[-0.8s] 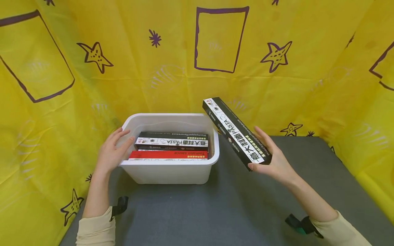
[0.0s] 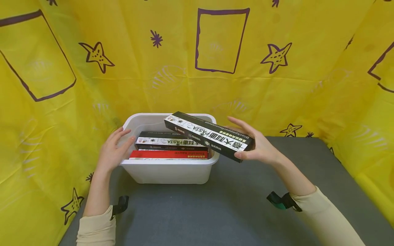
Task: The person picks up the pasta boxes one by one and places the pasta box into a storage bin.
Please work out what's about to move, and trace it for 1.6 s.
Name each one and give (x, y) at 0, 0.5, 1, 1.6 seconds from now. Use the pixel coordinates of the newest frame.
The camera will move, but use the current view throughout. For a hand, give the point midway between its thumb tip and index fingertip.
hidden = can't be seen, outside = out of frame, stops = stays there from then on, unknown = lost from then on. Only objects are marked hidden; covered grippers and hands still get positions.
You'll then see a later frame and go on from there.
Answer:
black and white pasta box: (209, 136) (196, 141) (176, 144) (174, 138)
right hand: (229, 136) (211, 129) (196, 127) unknown

